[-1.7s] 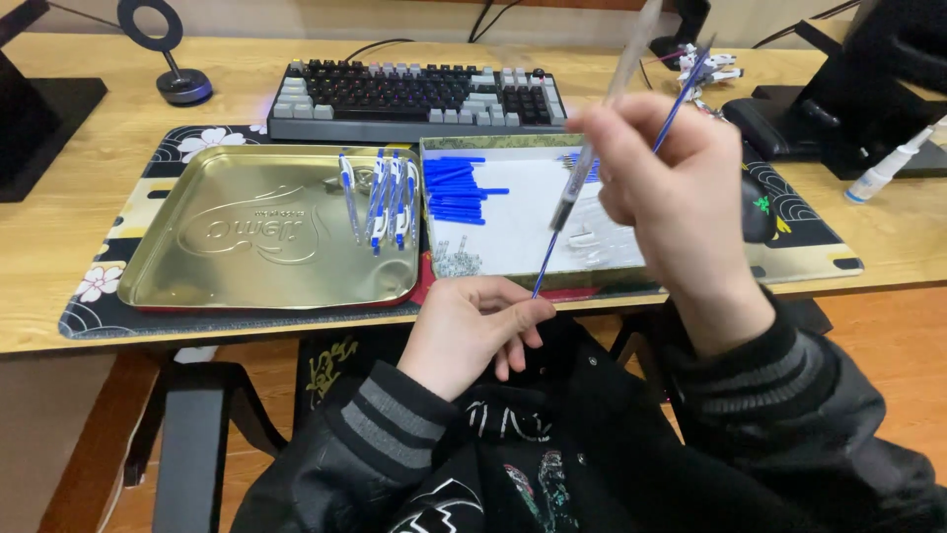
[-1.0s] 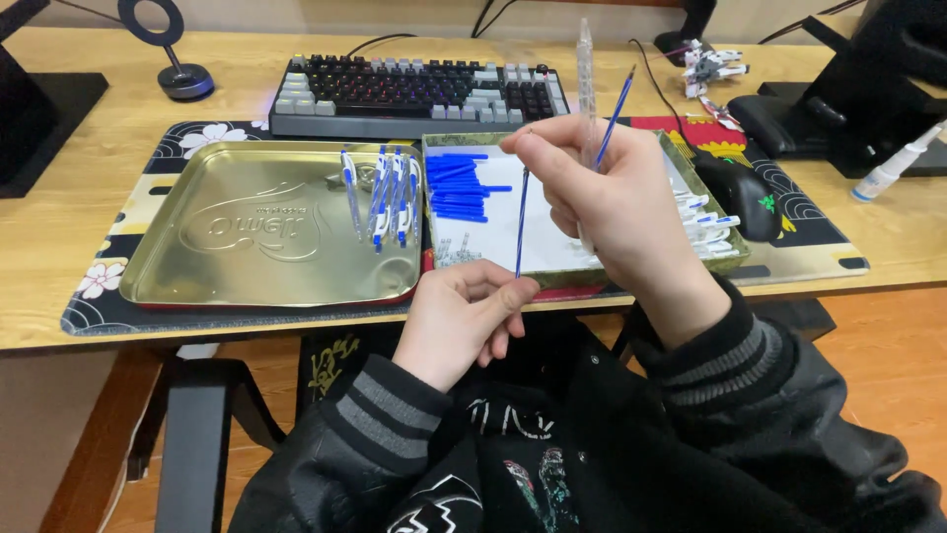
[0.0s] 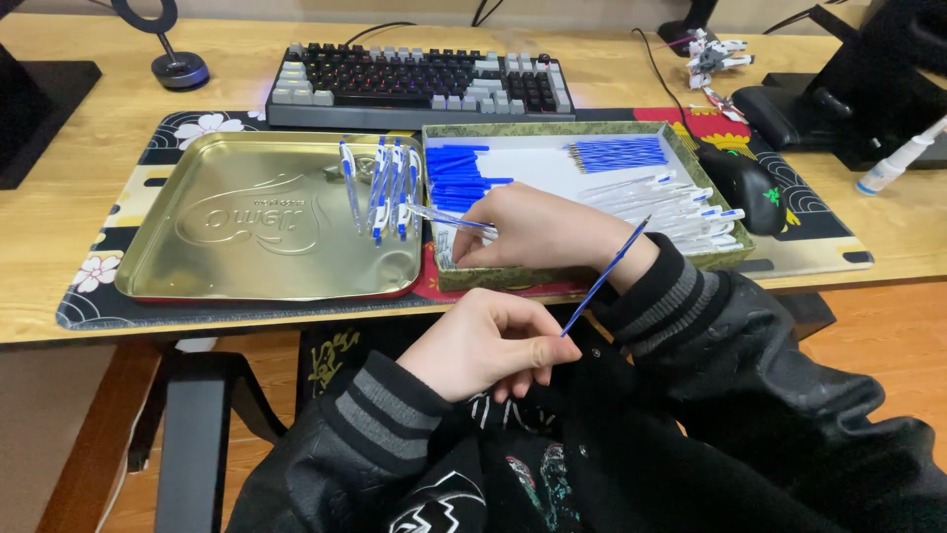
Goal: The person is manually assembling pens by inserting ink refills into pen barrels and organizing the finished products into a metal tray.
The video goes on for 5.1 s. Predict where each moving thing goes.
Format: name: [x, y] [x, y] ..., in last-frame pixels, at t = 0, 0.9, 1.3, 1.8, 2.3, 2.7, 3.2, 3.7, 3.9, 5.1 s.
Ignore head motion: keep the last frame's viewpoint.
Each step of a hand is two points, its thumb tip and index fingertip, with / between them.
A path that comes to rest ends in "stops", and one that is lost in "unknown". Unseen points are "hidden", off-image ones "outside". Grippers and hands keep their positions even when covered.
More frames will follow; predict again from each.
blue ink refill: [471, 225] [572, 124] [630, 148] hidden hidden hidden [653, 132] [679, 173] [683, 172] [747, 169]
clear pen barrel: [466, 224] [550, 120] [621, 139] [629, 142] [619, 141] [620, 135] [647, 120] [652, 203] [651, 205] hidden
blue ink refill: [604, 277] [512, 172] [605, 166] [608, 169] [607, 166] [607, 165] [616, 166] hidden hidden hidden
left hand: [572, 349]/[568, 355] [506, 248]/[530, 252] [509, 266]/[526, 254] [508, 266]/[525, 252] [506, 266]/[526, 254] [508, 268]/[528, 254] [513, 274]/[536, 252] [513, 276]/[537, 255] [513, 278]/[537, 255] [378, 236]/[380, 248]
right hand: [458, 270]/[456, 263] [505, 172]/[495, 168] [626, 170]/[630, 168] [629, 173]/[631, 163] [624, 172]/[630, 161] [630, 167]/[635, 157] [650, 134]/[653, 119] [659, 209]/[654, 205] [662, 209]/[655, 207] [717, 181]/[734, 154]

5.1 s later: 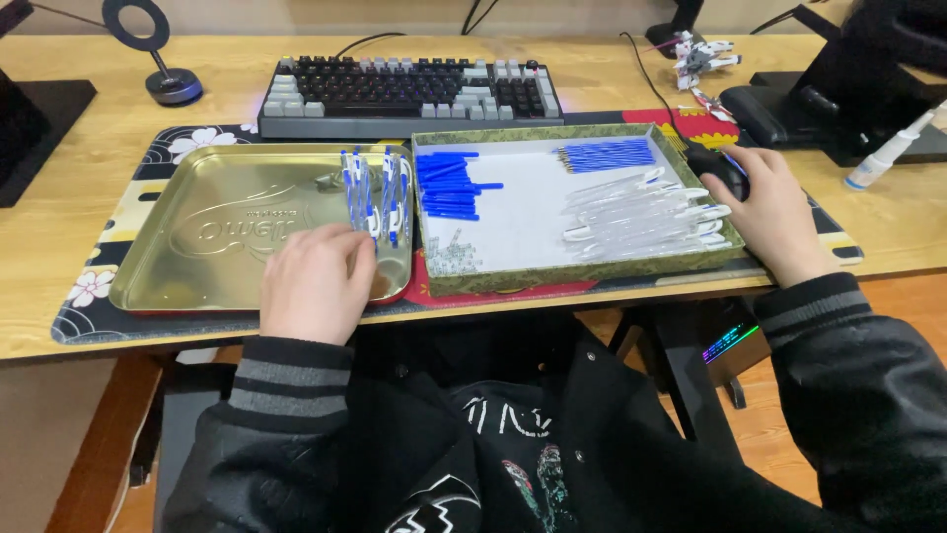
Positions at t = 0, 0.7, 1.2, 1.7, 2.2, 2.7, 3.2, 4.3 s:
blue ink refill: [735, 166] [734, 163] [736, 163] [735, 166] [736, 164] [765, 170] [812, 179] [860, 219]
clear pen with white clip: [349, 192] [343, 194] [328, 194] [321, 202] [321, 201] [318, 154] [334, 149] [339, 212]
left hand: [369, 242]/[372, 255] [349, 243]/[354, 261] [352, 247]/[347, 229] [315, 237]/[315, 240] [307, 227]/[289, 239] [296, 208]/[301, 210] [334, 198]/[342, 161] [332, 186]/[333, 159]
right hand: [706, 179]/[722, 151] [707, 185]/[718, 151] [706, 185]/[720, 150] [707, 185]/[719, 151] [707, 187]/[720, 151] [747, 157]/[745, 142] [791, 158]/[774, 151] [904, 188]/[829, 191]

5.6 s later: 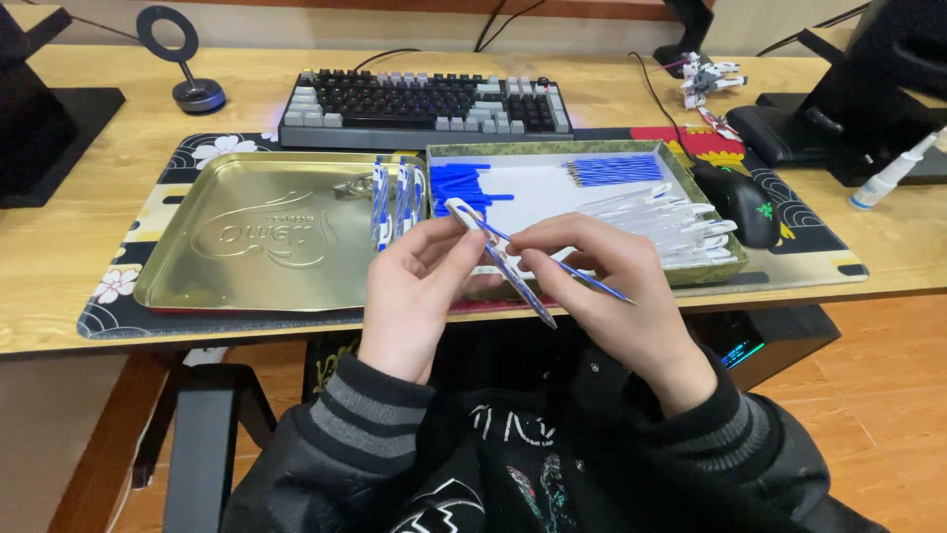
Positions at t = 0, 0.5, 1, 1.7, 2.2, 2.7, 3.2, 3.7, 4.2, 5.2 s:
blue ink refill: [559, 264] [574, 242] [612, 205] [640, 179] [491, 207] [476, 207] [486, 211] [728, 139] [733, 157] [662, 168]
clear pen with white clip: [500, 262] [502, 270] [501, 278] [526, 329] [524, 331] [525, 333] [525, 332] [525, 337] [524, 343] [567, 194]
blue pen plunger: hidden hidden [504, 208] [558, 212] [473, 219] [458, 220] [460, 223] [460, 223] [460, 223] hidden
left hand: [479, 238]/[480, 223] [502, 257]/[507, 239] [514, 265]/[508, 251] [535, 304]/[550, 306] [538, 311]/[550, 307] [538, 313]/[551, 307] [538, 315]/[554, 308] [533, 303]/[547, 281] [539, 304]/[549, 302] [523, 274]/[533, 277]
right hand: [530, 259]/[515, 254] [546, 242]/[528, 243] [593, 202]/[558, 189] [575, 176]/[556, 182] [492, 223]/[490, 219] [475, 227]/[477, 214] [480, 229]/[480, 225] [716, 140]/[725, 161] [717, 155]/[728, 183] [564, 197]/[549, 196]

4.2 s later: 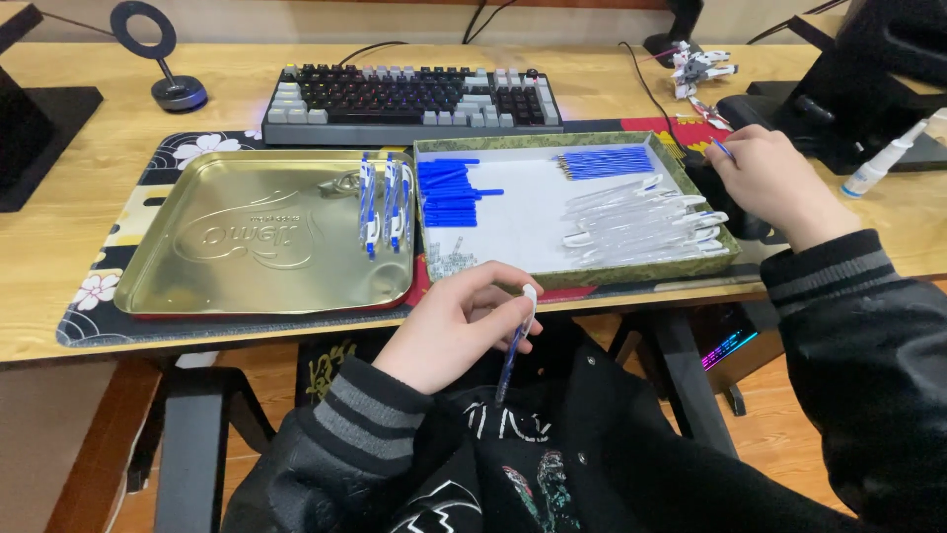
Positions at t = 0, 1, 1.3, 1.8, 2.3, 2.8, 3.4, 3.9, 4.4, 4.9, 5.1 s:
blue ink refill: [724, 150] [651, 163] [663, 86] [614, 157] [525, 225] [502, 230] [498, 231] [501, 227] [571, 147] [645, 118] [642, 136]
clear pen with white clip: [515, 343] [555, 191] [568, 115] [551, 159] [488, 242] [477, 247] [477, 249] [479, 244] [524, 156] [630, 120] [633, 142]
blue ink refill: hidden hidden [536, 256] [524, 219] [612, 319] [602, 305] [599, 296] [537, 219] [492, 200] [615, 147] [607, 171]
left hand: [529, 304]/[540, 302] [513, 273]/[523, 276] [535, 305]/[545, 307] [525, 292]/[532, 294] [566, 382]/[571, 371] [560, 373]/[563, 361] [560, 368]/[563, 357] [531, 294]/[549, 295] [502, 266]/[525, 266] [507, 276]/[526, 271] [502, 278]/[520, 271]
right hand: [708, 147]/[719, 176] [552, 195]/[537, 194] [560, 121]/[544, 130] [522, 175]/[498, 180] [489, 270]/[487, 268] [482, 281]/[481, 278] [479, 283]/[477, 280] [481, 277]/[483, 275] [490, 176]/[468, 171] [623, 139]/[625, 152] [638, 168]/[637, 165]

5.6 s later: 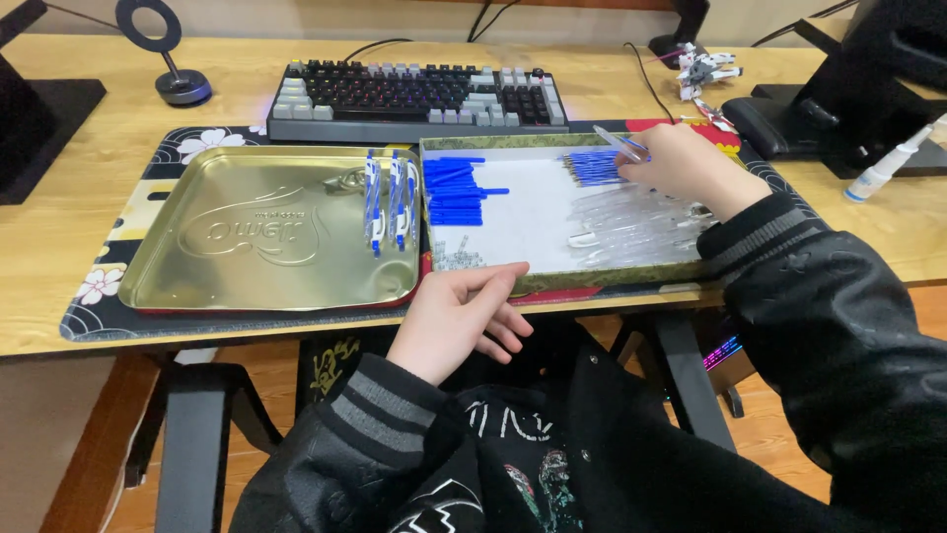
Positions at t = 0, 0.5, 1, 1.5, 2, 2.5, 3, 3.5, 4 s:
blue ink refill: [633, 147] [642, 160] [641, 160] [684, 149] [690, 198] [688, 195] [723, 176] [789, 185] [790, 189]
clear pen with white clip: [624, 147] [631, 160] [631, 160] [671, 131] [658, 224] [656, 224] hidden hidden hidden
left hand: [510, 275]/[527, 271] [510, 277]/[527, 269] [510, 281]/[527, 269] [512, 284]/[535, 267] [477, 262]/[501, 257] [446, 246]/[474, 242] [330, 206]/[353, 190] [347, 235]/[350, 270] [373, 240]/[372, 266]
right hand: [619, 177]/[625, 165] [630, 183]/[644, 172] [624, 181]/[638, 167] [657, 143]/[696, 162] [664, 233]/[659, 222] [664, 226]/[652, 219] [683, 201]/[682, 194] [745, 178]/[725, 191] [751, 179]/[727, 194]

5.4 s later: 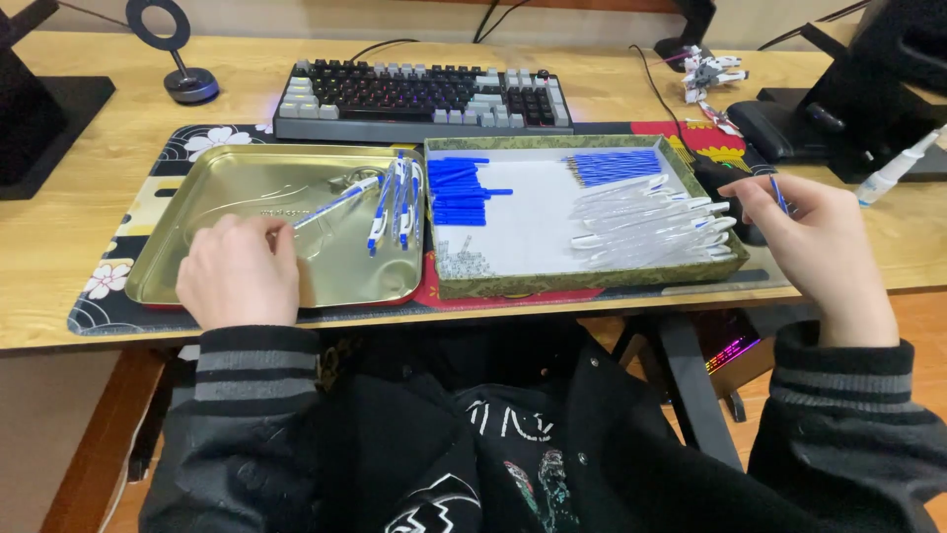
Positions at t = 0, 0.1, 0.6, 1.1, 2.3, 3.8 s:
blue ink refill: [780, 197] [784, 196] [710, 209] [589, 236] [552, 258] [628, 209]
clear pen with white clip: [331, 204] [323, 190] [581, 226] [521, 259] [480, 254] [535, 288]
left hand: [285, 228]/[281, 229] [272, 217]/[269, 222] [477, 260]/[483, 264] [527, 278]/[524, 272] [471, 232]/[458, 217] [551, 311]/[534, 297]
right hand: [742, 184]/[724, 199] [745, 183]/[728, 199] [638, 191]/[627, 197] [550, 244]/[525, 237] [538, 260]/[503, 245] [574, 237]/[568, 238]

